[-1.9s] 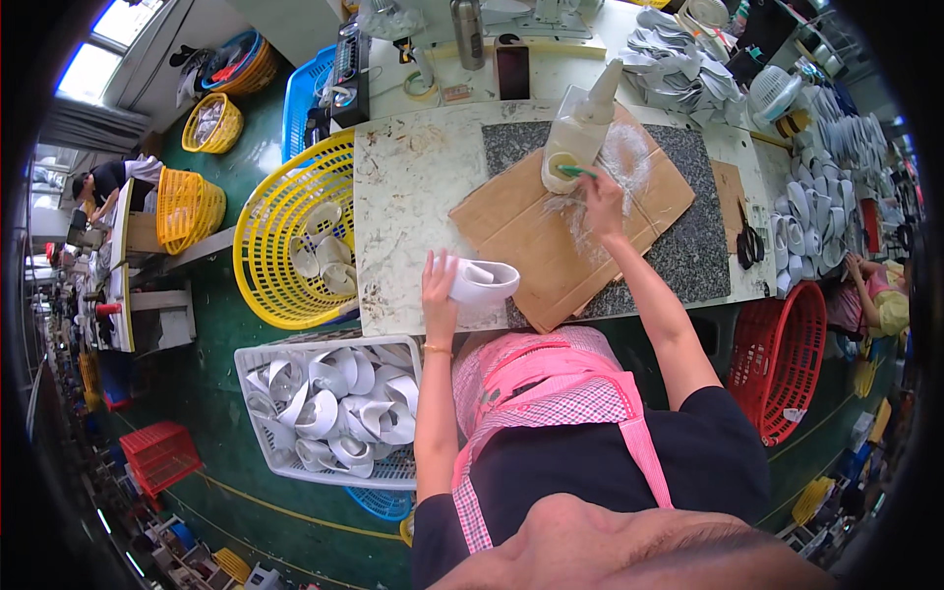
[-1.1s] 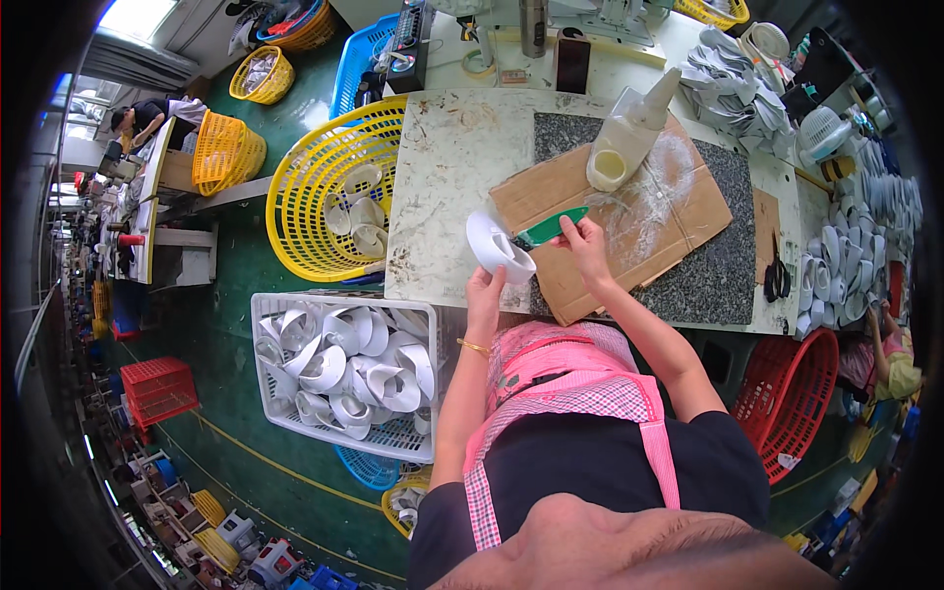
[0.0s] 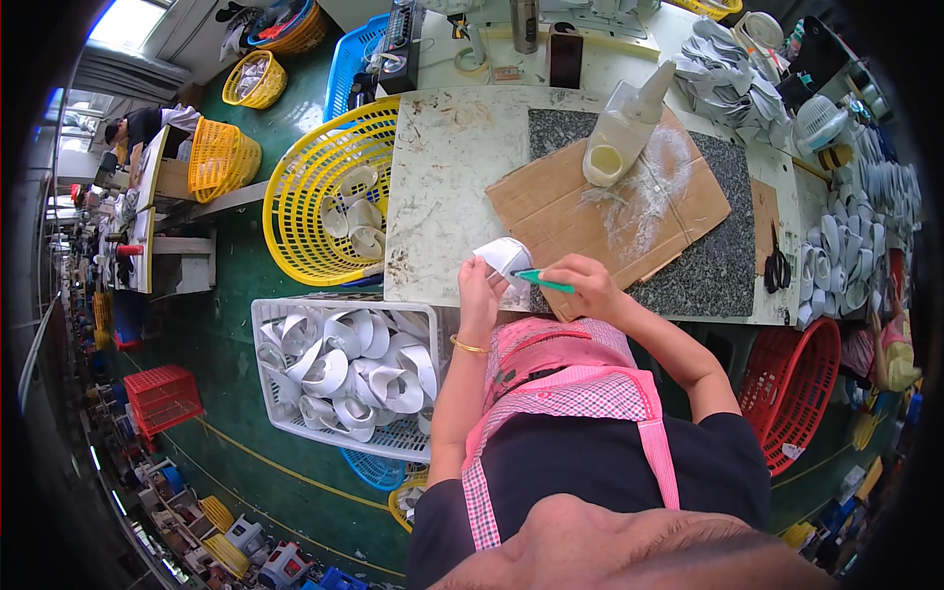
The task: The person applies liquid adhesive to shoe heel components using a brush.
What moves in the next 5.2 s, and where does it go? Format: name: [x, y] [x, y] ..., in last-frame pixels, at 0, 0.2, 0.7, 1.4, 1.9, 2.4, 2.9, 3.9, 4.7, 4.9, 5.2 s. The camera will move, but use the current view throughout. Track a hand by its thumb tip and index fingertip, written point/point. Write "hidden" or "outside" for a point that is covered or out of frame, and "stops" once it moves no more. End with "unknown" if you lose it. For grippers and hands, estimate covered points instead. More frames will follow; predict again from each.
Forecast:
green glue brush: [544, 280] [561, 235] [553, 243] [554, 278] [545, 276] [563, 258] [549, 292] [523, 230] [638, 164] [637, 168] [633, 180]
white shoe upper: [504, 260] [504, 258] [521, 268] [528, 271] [516, 257] [511, 268] [508, 268] [525, 258] [537, 242] [530, 238] [540, 241]
left hand: [478, 255]/[487, 254] [478, 253]/[488, 253] [508, 267]/[516, 250] [499, 266]/[508, 259] [506, 271]/[499, 256] [494, 279]/[492, 266] [489, 276]/[488, 263] [499, 267]/[511, 257] [525, 257]/[530, 242] [521, 253]/[529, 243] [525, 239]/[533, 233]
right hand: [560, 278]/[546, 273] [567, 242]/[563, 237] [568, 249]/[560, 237] [567, 292]/[559, 276] [563, 282]/[549, 273] [571, 257]/[568, 260] [558, 291]/[549, 283] [534, 229]/[532, 228] [647, 169]/[646, 171] [649, 163]/[645, 179] [648, 174]/[641, 185]

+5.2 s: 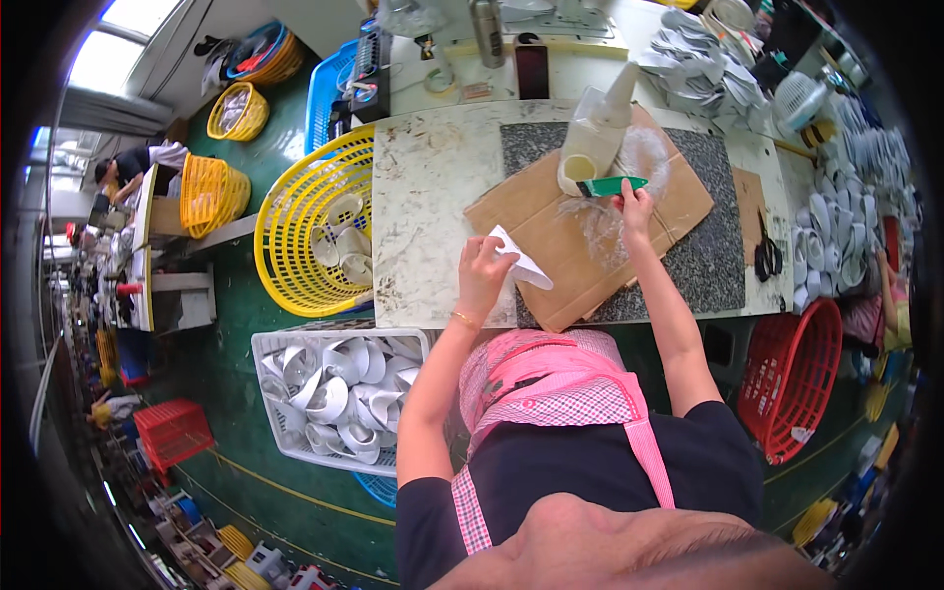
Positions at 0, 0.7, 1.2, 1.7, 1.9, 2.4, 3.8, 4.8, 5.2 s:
green glue brush: [611, 186] [574, 237] [539, 245] [548, 222] [545, 236] [559, 224] [596, 219] [602, 233] [595, 234]
white shoe upper: [519, 260] [533, 215] [539, 224] [542, 216] [545, 213] [519, 244] [362, 197] hidden hidden
bunch of white shoe uppers: hidden hidden hidden hidden hidden hidden [339, 364] [341, 366] [375, 313]
left hand: [505, 258]/[512, 252] [519, 219]/[509, 212] [525, 224]/[516, 227] [531, 205]/[520, 205] [537, 196]/[528, 197] [500, 223]/[493, 223] [362, 253]/[333, 260] [347, 389]/[329, 375] [405, 336]/[381, 319]
right hand: [625, 178]/[619, 190] [588, 233]/[585, 235] [551, 250]/[540, 243] [560, 231]/[552, 221] [558, 242]/[548, 233] [572, 228]/[568, 223] [608, 218]/[602, 220] [614, 228]/[613, 238] [609, 230]/[607, 239]

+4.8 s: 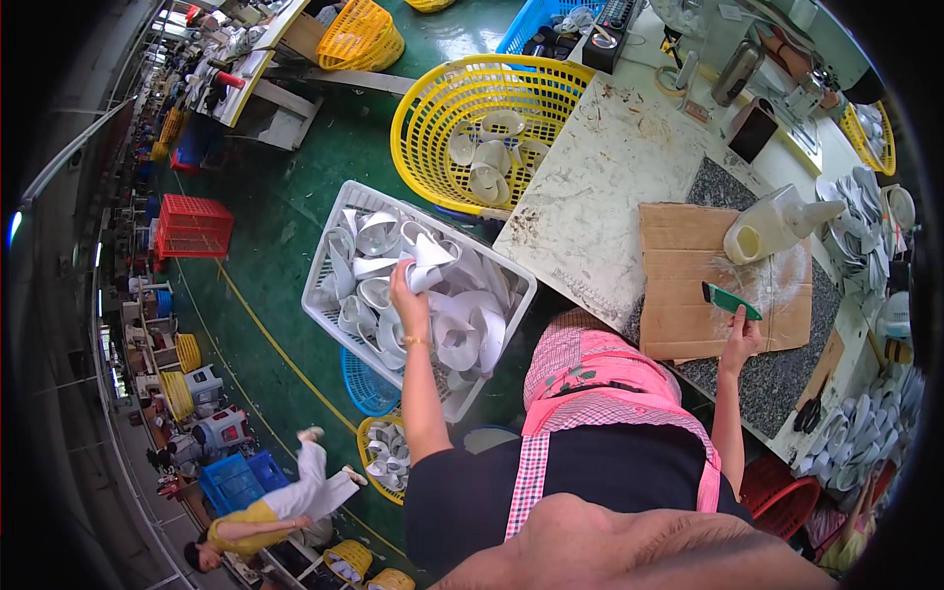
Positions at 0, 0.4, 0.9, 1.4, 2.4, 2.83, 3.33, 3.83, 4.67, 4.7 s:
green glue brush: [730, 302] [725, 299] [745, 305] [761, 255] [717, 280] [714, 297] [731, 305] [727, 311] [750, 284] [750, 284]
bunch of white shoe uppers: [431, 263] [534, 240] [607, 269] stops
white shoe upper: hidden hidden [673, 243] [666, 243] [681, 273] [684, 267] [675, 279] [678, 266] [697, 275] [694, 272]
left hand: [420, 287]/[412, 263] [535, 278]/[528, 248] [608, 292]/[608, 249] [675, 241]/[662, 237] [666, 263]/[675, 262] [662, 252]/[672, 244] [651, 260]/[663, 245] [652, 253]/[663, 238] [686, 300]/[696, 278] [685, 297]/[693, 279]
right hand: [742, 306]/[734, 313] [737, 305]/[730, 310] [755, 311]/[748, 314] [766, 261]/[764, 259] [719, 296]/[721, 285] [724, 304]/[722, 301] [738, 316]/[735, 311] [733, 314]/[727, 314] [755, 289]/[755, 285] [756, 289]/[756, 285]

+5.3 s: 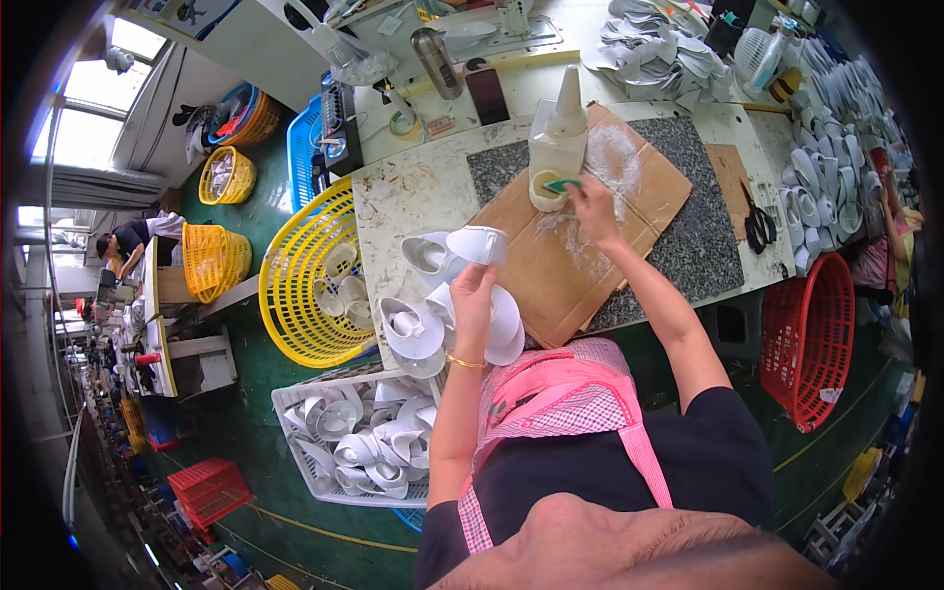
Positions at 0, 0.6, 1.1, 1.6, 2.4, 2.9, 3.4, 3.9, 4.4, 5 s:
green glue brush: [561, 184] [543, 236] [525, 258] [531, 303] [561, 287] [558, 184] [581, 192] [593, 208] [598, 216] [527, 230]
white shoe upper: [476, 246] [497, 253] [510, 306] [499, 292] [495, 271] [503, 252] [484, 242] [516, 253] [515, 256] [511, 260]
left hand: [494, 268]/[494, 257] [515, 277]/[511, 263] [529, 339]/[524, 314] [513, 324]/[494, 295] [481, 285]/[478, 277] [475, 262]/[472, 252] [466, 254]/[464, 244] [500, 275]/[507, 267] [509, 242]/[504, 237] [501, 233]/[496, 226]
right hand: [571, 182]/[572, 186] [554, 228]/[553, 228] [534, 256]/[532, 255] [554, 299]/[539, 297] [570, 290]/[560, 284] [568, 184]/[568, 181] [592, 180]/[589, 193] [601, 198]/[598, 208] [611, 207]/[603, 217] [539, 226]/[538, 226]

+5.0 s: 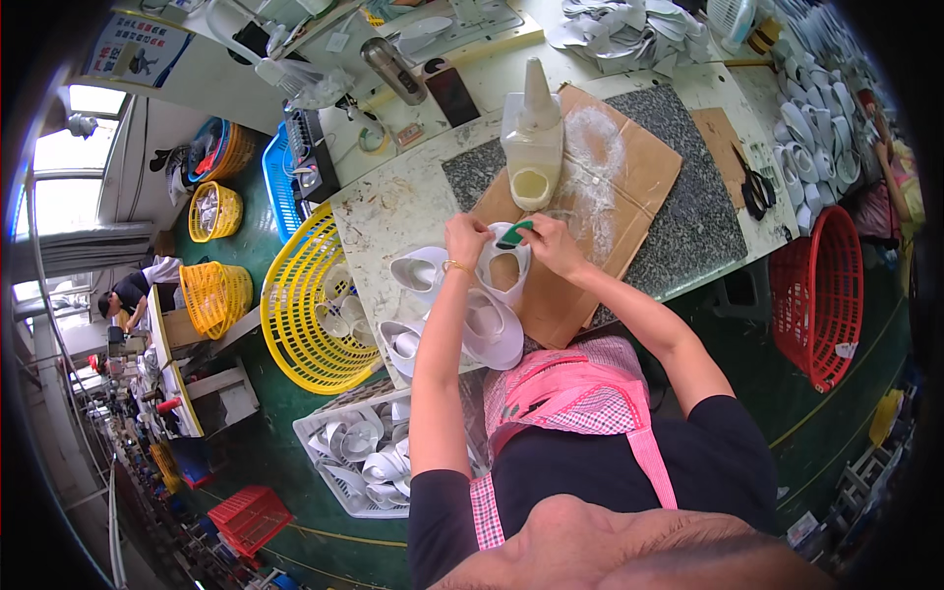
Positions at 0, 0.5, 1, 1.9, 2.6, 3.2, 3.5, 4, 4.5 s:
green glue brush: [515, 235] [503, 234] [506, 257] [527, 291] [589, 242] [543, 178] [565, 176] [566, 197] [565, 208]
white shoe upper: [504, 263] [505, 265] [505, 253] [507, 273] [333, 301] [321, 330] stops
white shoe upper: [420, 271] [420, 271] [420, 271] [420, 271] [420, 271] [428, 274] [452, 247] [503, 246] [476, 256]
left hand: [490, 237]/[484, 231] [489, 233]/[481, 221] [486, 228]/[464, 217] [511, 298]/[492, 307] [331, 332]/[319, 346] [446, 279]/[432, 275] [475, 261]/[461, 252] [476, 236]/[460, 226] [468, 252]/[476, 244]
right hand: [526, 229]/[526, 229] [512, 235]/[510, 233] [519, 257]/[513, 253] [538, 294]/[529, 283] [603, 243]/[599, 245] [552, 182]/[552, 177] [571, 171]/[573, 180] [577, 185]/[576, 200] [581, 196]/[575, 211]

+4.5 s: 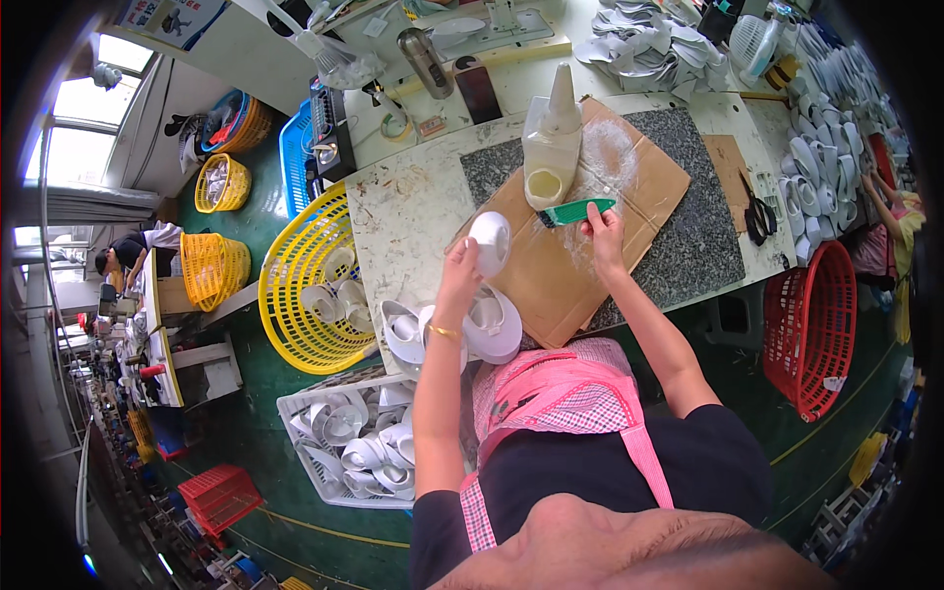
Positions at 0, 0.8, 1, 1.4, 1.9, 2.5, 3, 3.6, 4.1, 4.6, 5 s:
green glue brush: [577, 211] [528, 286] [550, 233] [540, 249] [550, 297] [532, 286] [562, 283] [554, 273] [555, 260] [545, 286] [556, 182]
white shoe upper: [488, 243] [493, 256] [497, 264] [508, 273] [527, 295] [528, 281] [518, 278] [509, 274] [505, 277] [510, 275] [512, 256]
left hand: [479, 240]/[487, 235] [520, 282]/[503, 257] [520, 287]/[501, 257] [517, 294]/[500, 260] [516, 299]/[511, 281] [523, 300]/[514, 279] [505, 293]/[508, 287] [516, 297]/[513, 282] [514, 306]/[513, 286] [515, 305]/[515, 283] [486, 264]/[483, 254]
right hand: [593, 202]/[586, 215] [546, 280]/[535, 273] [559, 238]/[557, 237] [564, 244]/[556, 241] [566, 294]/[553, 291] [555, 288]/[540, 282] [570, 280]/[567, 281] [565, 268]/[562, 274] [565, 262]/[562, 263] [561, 282]/[552, 277] [566, 180]/[567, 178]

